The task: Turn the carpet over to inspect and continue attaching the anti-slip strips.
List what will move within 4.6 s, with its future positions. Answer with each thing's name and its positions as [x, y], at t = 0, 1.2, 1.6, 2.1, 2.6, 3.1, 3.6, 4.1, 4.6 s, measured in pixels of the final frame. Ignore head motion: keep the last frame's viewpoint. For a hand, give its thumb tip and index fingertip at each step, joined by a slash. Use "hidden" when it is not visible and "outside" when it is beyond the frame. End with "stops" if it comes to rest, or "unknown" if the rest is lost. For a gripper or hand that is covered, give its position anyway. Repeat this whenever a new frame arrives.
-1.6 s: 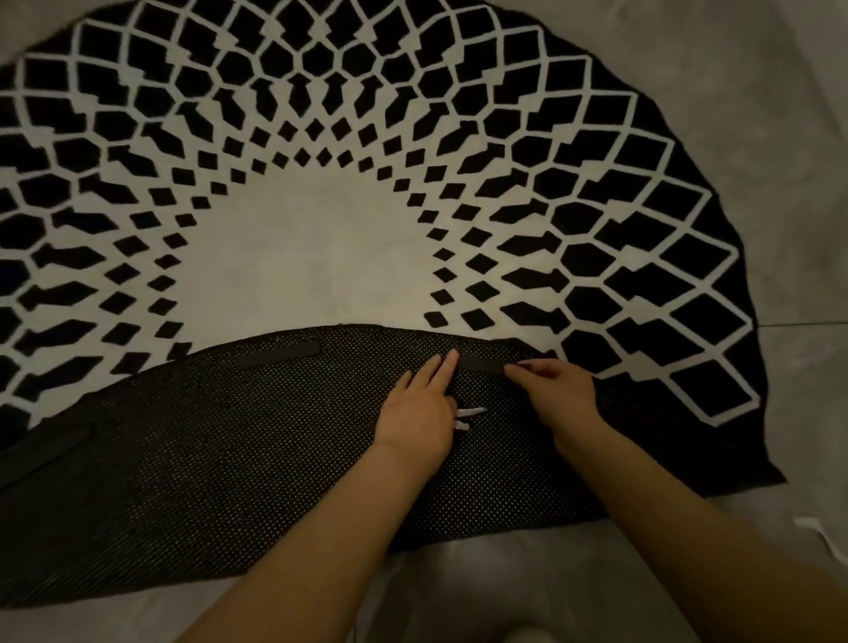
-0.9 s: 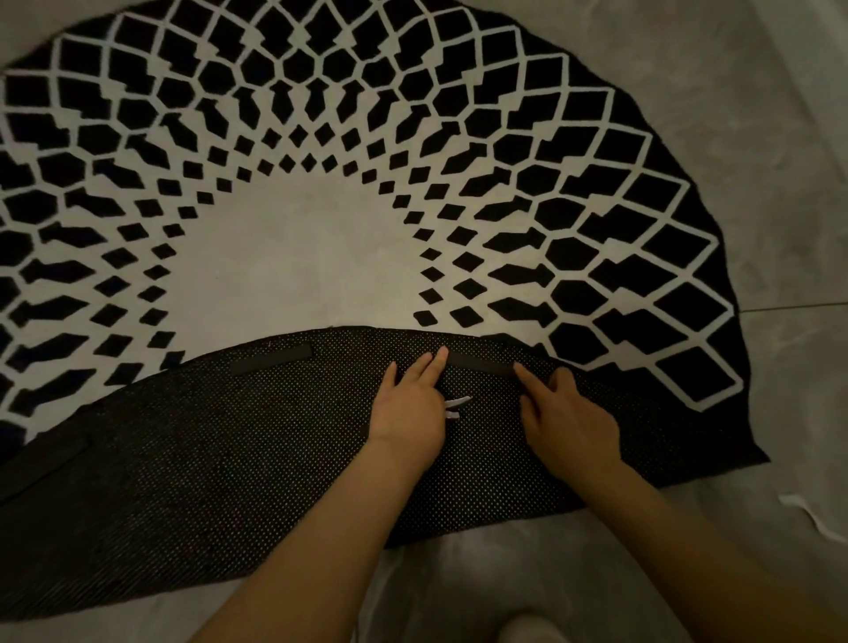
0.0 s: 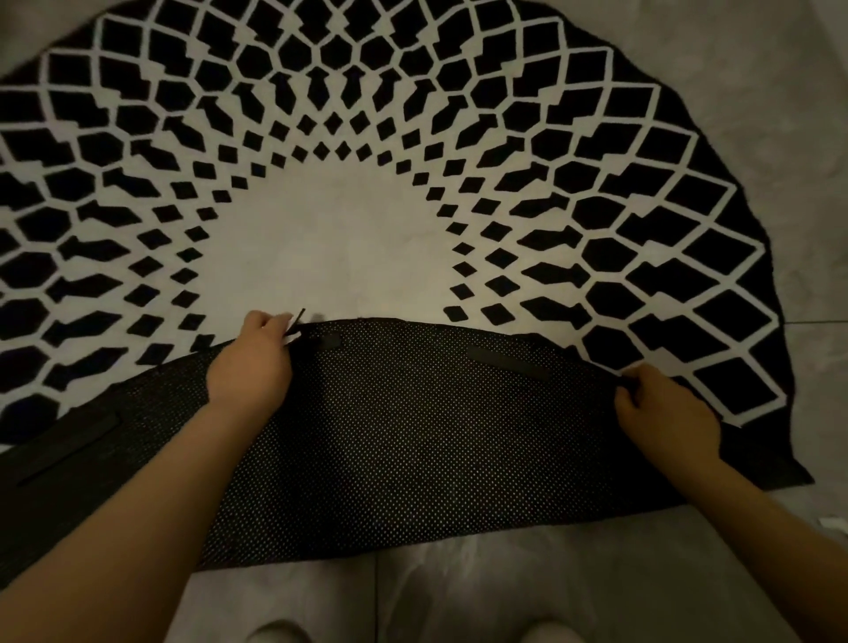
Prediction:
round black and white patterned carpet: [338, 298] [293, 292] [290, 296] [294, 298] [321, 295] [326, 313] stops
black anti-slip strip: [292, 337] [14, 476] [264, 494] [265, 495] [181, 472] [228, 369] [219, 366] [218, 365] [273, 410]
black anti-slip strip: [297, 320] [14, 456] [270, 469] [271, 471] [194, 451] [233, 346] [221, 346] [221, 346] [285, 385]
left hand: [281, 338]/[284, 315] [18, 489]/[10, 479] [247, 486]/[248, 428] [244, 493]/[248, 430] [179, 476]/[183, 425] [213, 369]/[221, 335] [206, 367]/[205, 353] [218, 362]/[208, 360] [239, 418]/[260, 370]
right hand: [619, 385]/[624, 380] [430, 348]/[399, 288] [475, 382]/[456, 333] [533, 436]/[504, 387] [442, 584]/[451, 566] [560, 412]/[569, 380] [584, 396]/[589, 391] stops

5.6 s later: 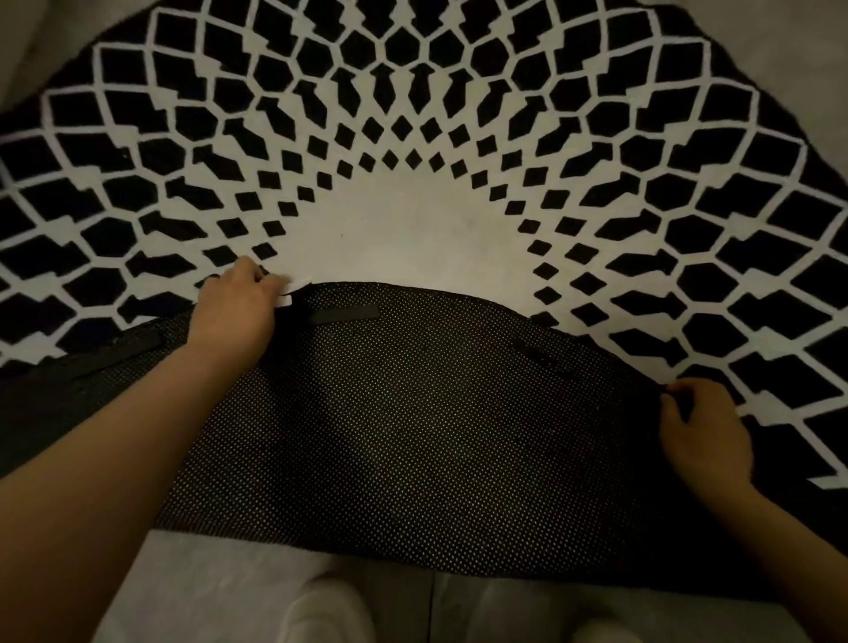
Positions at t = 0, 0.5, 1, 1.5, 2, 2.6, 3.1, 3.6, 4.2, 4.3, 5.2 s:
round black and white patterned carpet: [404, 281] [391, 258] [391, 275] [391, 275] [401, 279] [408, 291] [421, 294] [414, 278] [409, 288] stops
black anti-slip strip: [284, 301] [148, 306] [142, 415] [359, 420] [349, 423] [337, 439] [276, 312] [201, 331] [320, 378] [358, 403] [446, 404]
black anti-slip strip: [294, 288] [158, 284] [149, 386] [370, 397] [367, 403] [357, 417] [285, 294] [195, 310] [314, 363] [348, 383] [373, 374]
left hand: [257, 304]/[268, 277] [125, 313]/[131, 288] [131, 428]/[124, 380] [348, 411]/[353, 350] [336, 413]/[361, 352] [325, 430]/[355, 370] [261, 319]/[270, 283] [193, 335]/[162, 323] [296, 319]/[343, 331] [349, 370]/[390, 362] [393, 378]/[406, 373]
right hand: [665, 394]/[673, 386] [598, 267]/[597, 249] [537, 340]/[532, 325] [558, 513]/[527, 415] [522, 547]/[490, 469] [622, 380]/[656, 351] [633, 377]/[638, 386] [583, 261]/[586, 265] [497, 323]/[490, 323] [490, 345]/[480, 345] [467, 366]/[468, 361]

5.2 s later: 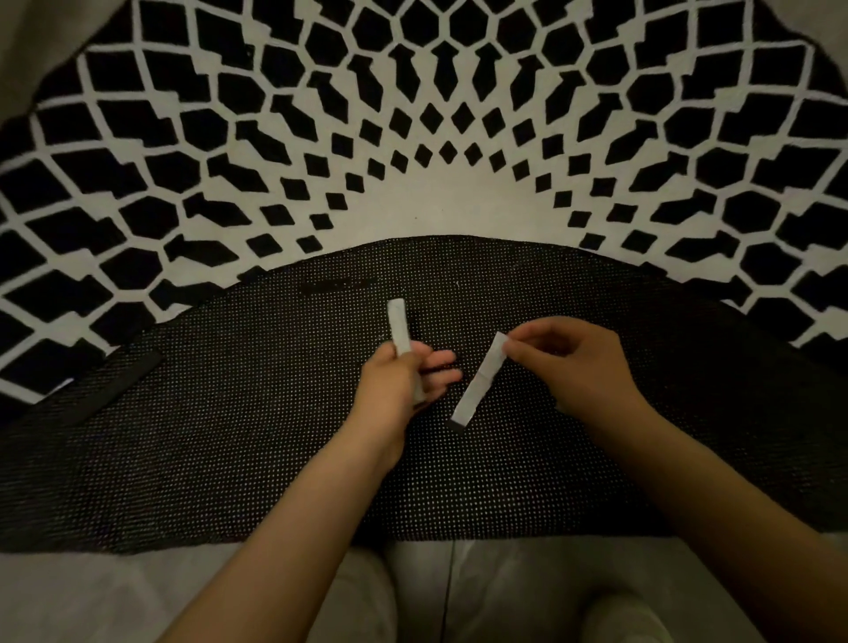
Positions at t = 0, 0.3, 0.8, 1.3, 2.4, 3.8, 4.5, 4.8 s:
black anti-slip strip: [480, 379] [473, 391] [481, 362] [372, 282] [377, 259] [417, 259] stops
black anti-slip strip: [404, 345] [444, 343] [437, 357] [302, 317] [324, 250] [397, 328] [410, 337] [411, 338]
white backing paper: hidden hidden [480, 362] [593, 330] [483, 315] hidden hidden hidden
left hand: [425, 350]/[439, 345] [473, 356]/[479, 364] [481, 352]/[483, 366] [342, 311]/[348, 314] [311, 265]/[315, 236] [365, 308]/[384, 264] [377, 327]/[390, 273] [380, 326]/[391, 273]
right hand: [503, 341]/[505, 336] [490, 345]/[494, 342] [480, 353]/[478, 350] [603, 278]/[588, 282] [432, 248]/[435, 271] [480, 290]/[471, 240] [453, 304]/[445, 244] [456, 299]/[456, 235]

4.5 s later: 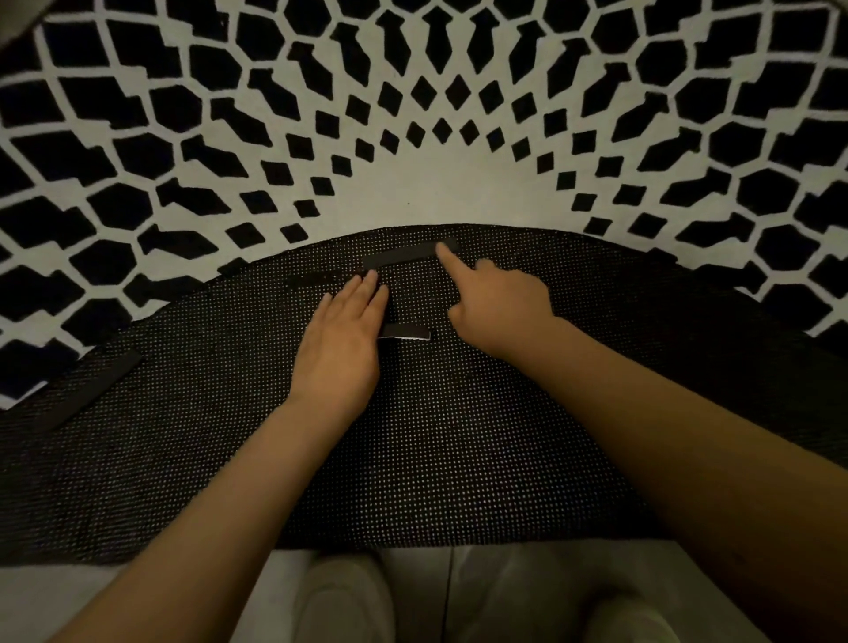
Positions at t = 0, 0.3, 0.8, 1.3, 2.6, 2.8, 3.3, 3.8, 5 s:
black anti-slip strip: [404, 331] [405, 333] [381, 321] [439, 340] [447, 331] [436, 310] [333, 281] [375, 226] hidden
white backing paper: hidden hidden [539, 342] [519, 322] [537, 375] [540, 383] [562, 361] [524, 370] hidden
white backing paper: hidden hidden hidden hidden [459, 336] [480, 296] [560, 324] [524, 332] hidden
left hand: [368, 322]/[381, 263] [371, 320]/[382, 264] [368, 296]/[398, 296] [432, 328]/[464, 322] [448, 321]/[455, 330] [381, 309]/[398, 315] [272, 305]/[289, 305] [337, 261]/[353, 259] unknown
right hand: [450, 296]/[440, 231] [452, 290]/[451, 222] [501, 323]/[488, 300] [462, 303]/[464, 287] [463, 325]/[463, 325] [512, 283]/[505, 286] [546, 279]/[539, 277] [494, 267]/[470, 283] unknown

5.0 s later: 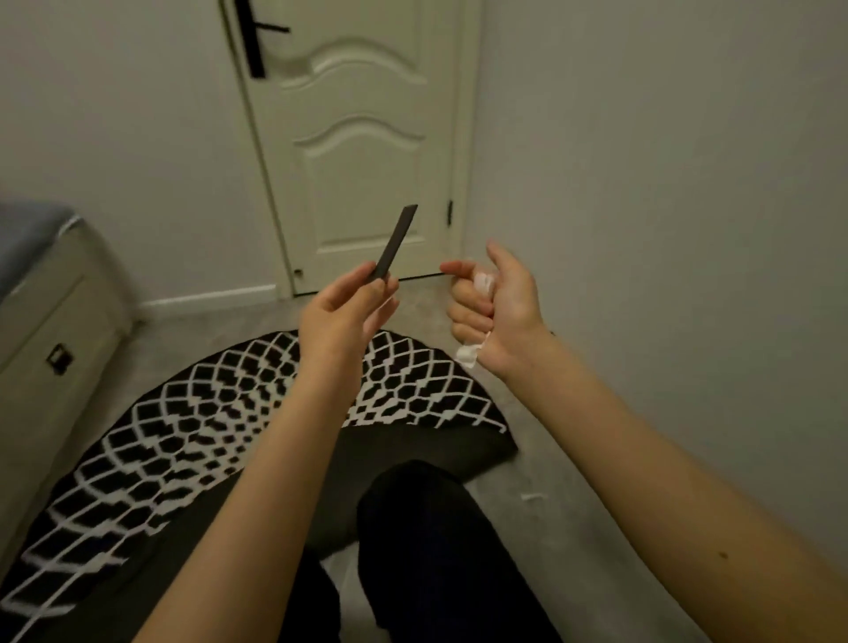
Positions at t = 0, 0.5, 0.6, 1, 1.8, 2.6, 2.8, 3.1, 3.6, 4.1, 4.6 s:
black anti-slip strip: [395, 241] outside outside outside outside [408, 346] [360, 352] [370, 373] [379, 403] [402, 410] [389, 409]
white backing paper: [469, 353] outside outside outside hidden hidden hidden hidden hidden hidden hidden
white backing paper: [484, 284] outside outside outside hidden hidden hidden hidden hidden hidden hidden
left hand: [385, 287]/[377, 268] [761, 378]/[780, 370] [825, 437]/[844, 432] outside outside [388, 369]/[394, 352] [351, 382]/[353, 363] [330, 434]/[334, 426] [355, 459]/[353, 449] [388, 455]/[396, 432] [391, 458]/[389, 428]
right hand: [486, 243]/[445, 270] outside outside outside outside [434, 339]/[428, 349] [390, 355]/[391, 352] [395, 378]/[401, 375] [404, 418]/[408, 419] [426, 427]/[435, 431] [412, 427]/[418, 427]

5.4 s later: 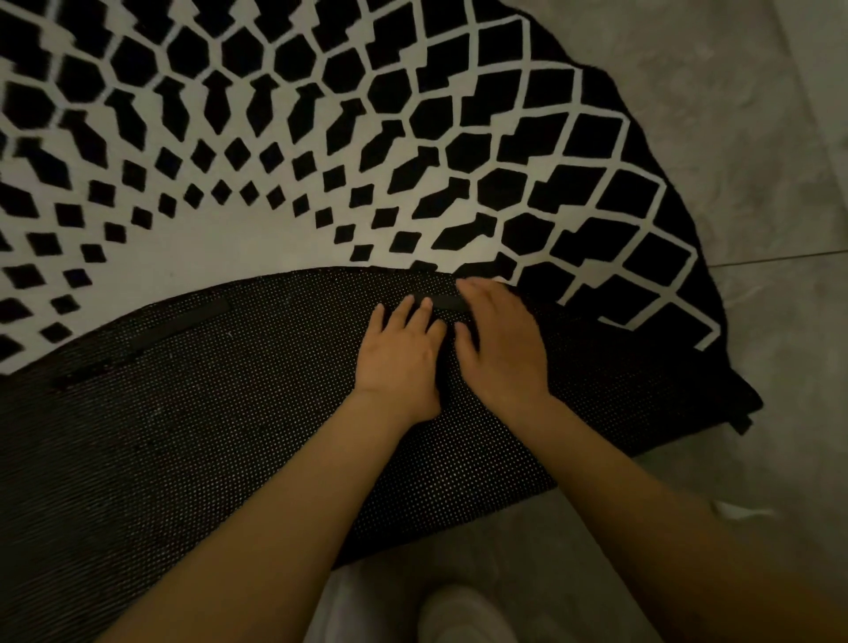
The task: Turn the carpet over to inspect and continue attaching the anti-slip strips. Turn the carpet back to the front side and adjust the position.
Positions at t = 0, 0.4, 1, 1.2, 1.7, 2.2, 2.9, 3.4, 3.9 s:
round black and white patterned carpet: [265, 289] [265, 289] [265, 289] [265, 289] [259, 290] [244, 296] outside hidden outside
left hand: [441, 382]/[444, 307] [430, 367]/[439, 290] [418, 355]/[436, 285] [415, 341]/[433, 279] [149, 357]/[142, 300] [54, 353]/[71, 340] unknown
right hand: [461, 320]/[464, 276] [458, 356]/[451, 293] [479, 353]/[483, 289] [489, 362]/[502, 303] [432, 325]/[440, 265] [445, 315]/[453, 311] unknown

